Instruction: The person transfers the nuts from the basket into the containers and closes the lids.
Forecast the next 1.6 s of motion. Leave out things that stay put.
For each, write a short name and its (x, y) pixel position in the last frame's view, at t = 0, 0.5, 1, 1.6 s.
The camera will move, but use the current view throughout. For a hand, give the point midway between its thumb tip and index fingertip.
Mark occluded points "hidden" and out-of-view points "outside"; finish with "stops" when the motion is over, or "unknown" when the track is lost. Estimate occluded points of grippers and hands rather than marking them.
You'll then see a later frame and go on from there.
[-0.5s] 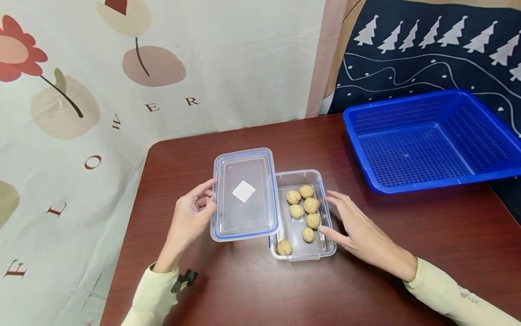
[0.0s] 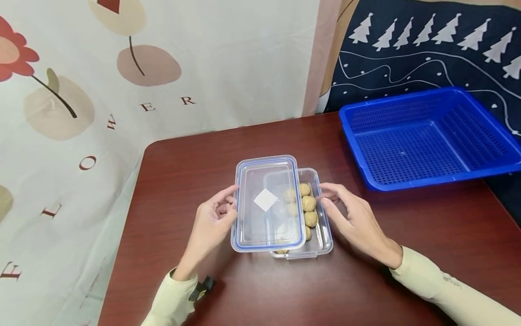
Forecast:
clear plastic lid with blue seal: (268, 203) (285, 205) (293, 176) (297, 202)
left hand: (228, 199) (244, 199) (249, 194) (266, 210)
right hand: (314, 195) (306, 197) (324, 182) (322, 208)

